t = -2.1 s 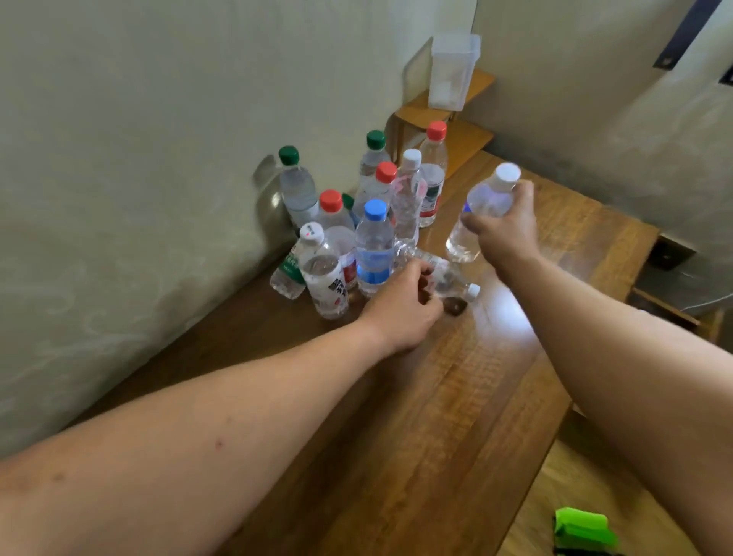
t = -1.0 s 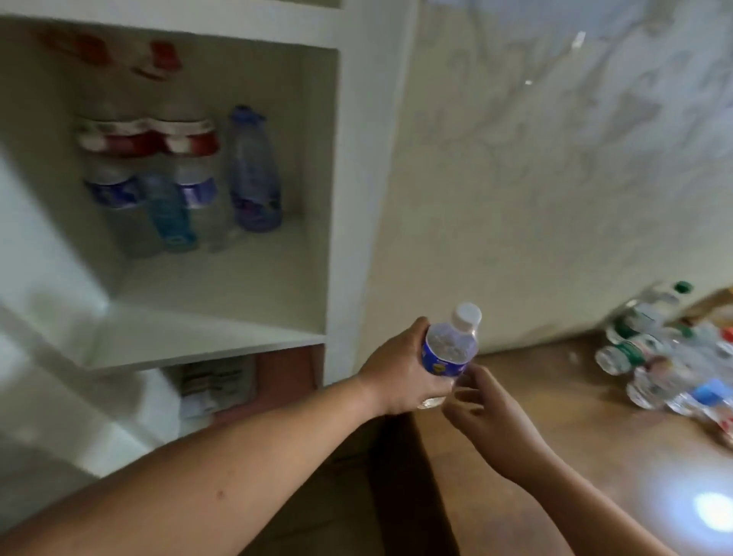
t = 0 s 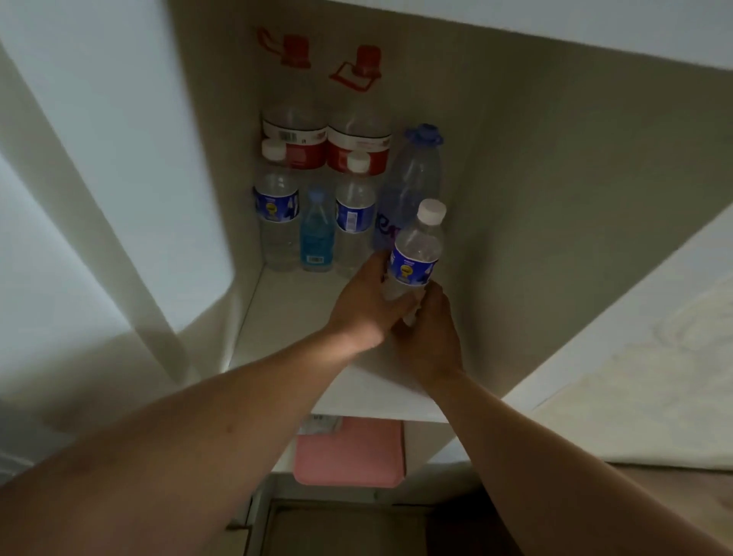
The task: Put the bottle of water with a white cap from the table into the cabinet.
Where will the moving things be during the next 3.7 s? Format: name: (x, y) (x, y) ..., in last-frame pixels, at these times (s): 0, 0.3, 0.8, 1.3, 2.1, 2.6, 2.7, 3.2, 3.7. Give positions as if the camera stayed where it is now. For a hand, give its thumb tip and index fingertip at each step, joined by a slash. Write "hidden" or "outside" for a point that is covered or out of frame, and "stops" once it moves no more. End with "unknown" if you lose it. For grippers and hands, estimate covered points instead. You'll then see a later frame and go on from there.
white-capped bottle with dark blue label: (412, 263) (405, 232) (394, 220) stops
left hand: (419, 295)/(397, 259) (389, 279)/(377, 264) (385, 283)/(371, 261) (384, 295)/(377, 290) (609, 555)/outside outside outside outside outside
right hand: (393, 315)/(416, 287) (390, 282)/(413, 256) (377, 292)/(395, 258) (387, 302)/(399, 290) outside outside outside outside outside

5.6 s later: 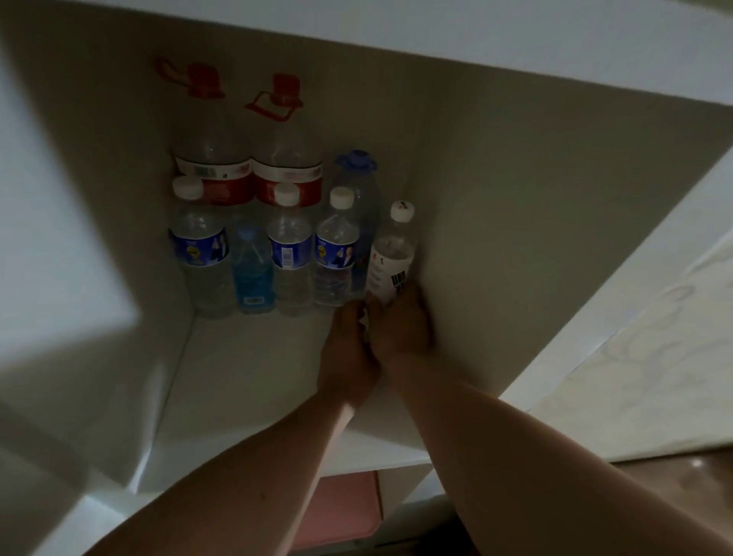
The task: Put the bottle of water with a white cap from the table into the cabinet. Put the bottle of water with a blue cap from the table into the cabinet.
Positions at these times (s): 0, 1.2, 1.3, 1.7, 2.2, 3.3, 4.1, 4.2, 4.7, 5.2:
white-capped bottle with black-lettered white label: (389, 268) (376, 258) stops
blue-capped bottle with blue label: outside outside outside outside outside outside outside outside (490, 420) (256, 296)
left hand: (373, 340)/(365, 309) (399, 406)/(402, 411) (462, 443)/(451, 454) outside outside outside outside outside (509, 494)/(486, 403) (270, 337)/(233, 322)
right hand: (372, 299)/(395, 290) (395, 397)/(386, 399) (437, 420)/(429, 436) outside outside outside outside outside outside/(520, 419) (258, 379)/(252, 363)

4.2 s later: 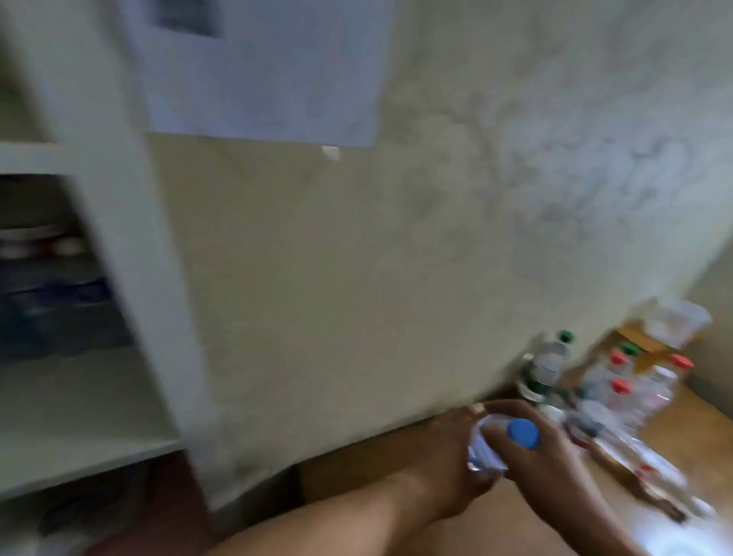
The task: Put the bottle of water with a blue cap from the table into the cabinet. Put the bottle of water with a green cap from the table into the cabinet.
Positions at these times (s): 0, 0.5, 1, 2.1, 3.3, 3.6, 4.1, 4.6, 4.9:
blue-capped bottle with blue label: (496, 445) (100, 389) outside outside hidden hidden hidden hidden hidden
green-capped bottle with green and white label: (554, 409) (554, 409) (554, 409) (554, 409) (554, 409) (554, 409) (550, 426) (527, 474) (481, 484)
left hand: (510, 463)/(508, 422) (103, 430)/(103, 371) outside outside (420, 454)/(421, 459) (504, 453)/(499, 449) (530, 429)/(513, 418) (524, 503)/(505, 481) (490, 544)/(469, 480)
right hand: (485, 434)/(487, 414) outside/(29, 362) outside outside (473, 509)/(476, 500) (555, 481)/(559, 491) (535, 437)/(542, 450) (515, 487)/(521, 488) (472, 537)/(467, 483)

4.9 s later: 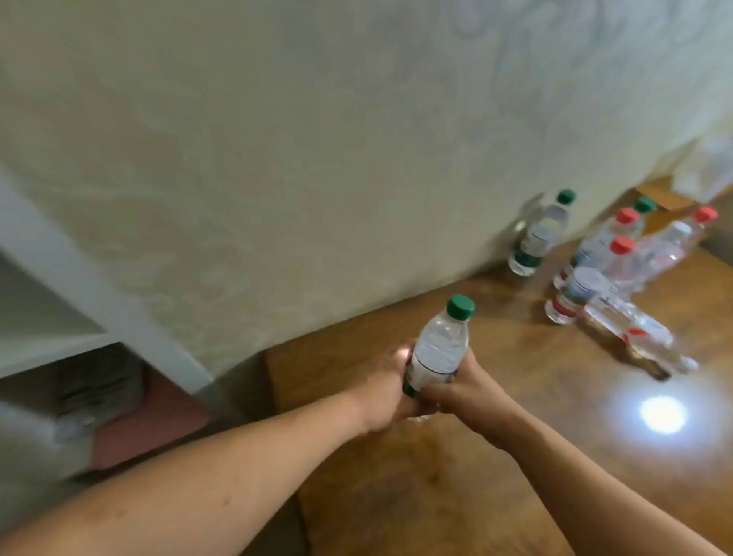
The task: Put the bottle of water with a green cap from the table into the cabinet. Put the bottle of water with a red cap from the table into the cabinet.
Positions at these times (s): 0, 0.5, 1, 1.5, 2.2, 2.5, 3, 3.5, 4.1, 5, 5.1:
green-capped bottle with green and white label: (436, 355) outside outside outside outside stops
red-capped bottle with landscape label: (586, 283) (586, 283) (586, 283) (586, 283) (586, 283) (586, 283) (586, 283) (586, 283) (586, 283) (520, 329) (481, 333)
left hand: (441, 409)/(429, 352) outside outside outside outside outside (90, 370)/(85, 380) (402, 372)/(402, 380) (586, 296)/(568, 259) (520, 375)/(504, 318) (485, 379)/(475, 331)
right hand: (425, 403)/(425, 356) outside outside outside outside outside (86, 371)/(102, 369) (489, 426)/(499, 439) (604, 263)/(647, 241) (535, 303)/(536, 305) (486, 307)/(491, 307)

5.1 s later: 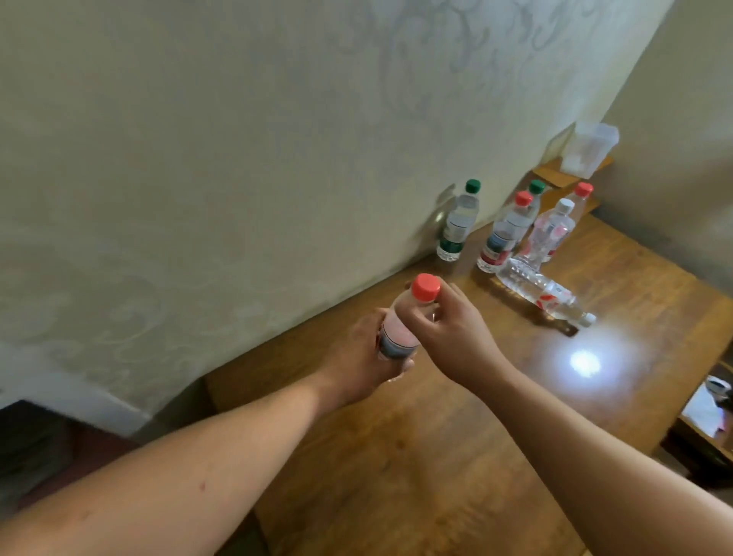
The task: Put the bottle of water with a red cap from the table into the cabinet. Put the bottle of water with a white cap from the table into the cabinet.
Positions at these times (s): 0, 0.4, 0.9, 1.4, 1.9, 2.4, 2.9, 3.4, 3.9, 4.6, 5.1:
red-capped bottle with landscape label: (404, 324) (114, 409) outside outside outside outside outside stops
white-capped bottle with red and white label: (544, 293) (544, 293) (544, 293) (544, 293) (544, 293) (544, 293) (544, 293) (544, 293) (532, 296) (464, 349) (389, 338)
left hand: (414, 366)/(401, 323) (145, 451)/(127, 400) outside outside outside outside outside (317, 355)/(313, 350) (479, 276)/(480, 274) (480, 343)/(483, 303) (397, 362)/(372, 332)
right hand: (401, 301)/(407, 300) (38, 447)/(92, 391) outside outside outside outside outside (370, 388)/(371, 375) (539, 306)/(544, 298) (479, 348)/(476, 314) (412, 359)/(426, 350)

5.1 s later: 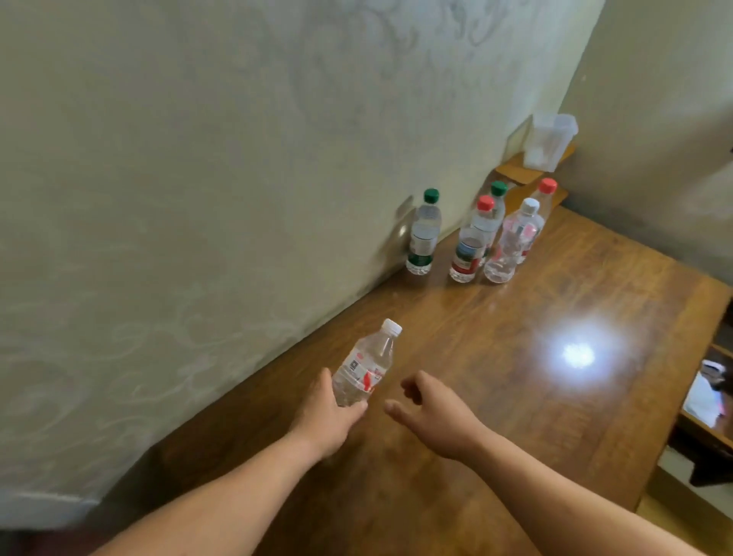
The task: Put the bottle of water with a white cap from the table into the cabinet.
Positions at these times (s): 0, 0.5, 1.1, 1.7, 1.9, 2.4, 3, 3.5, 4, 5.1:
white-capped bottle with red and white label: (362, 369) outside outside outside outside outside outside hidden hidden hidden
white-capped bottle with pink label: (513, 241) (513, 241) (513, 241) (513, 241) (513, 241) (513, 241) (513, 241) (513, 241) (513, 241) (408, 376)
left hand: (368, 403)/(339, 370) outside outside outside outside outside (59, 502)/(7, 551) (373, 341)/(350, 358) (490, 248)/(483, 225) (391, 420)/(383, 347)
right hand: (382, 400)/(398, 384) outside outside outside outside outside (118, 512)/(98, 517) (448, 386)/(455, 382) (519, 238)/(552, 214) (384, 399)/(407, 345)

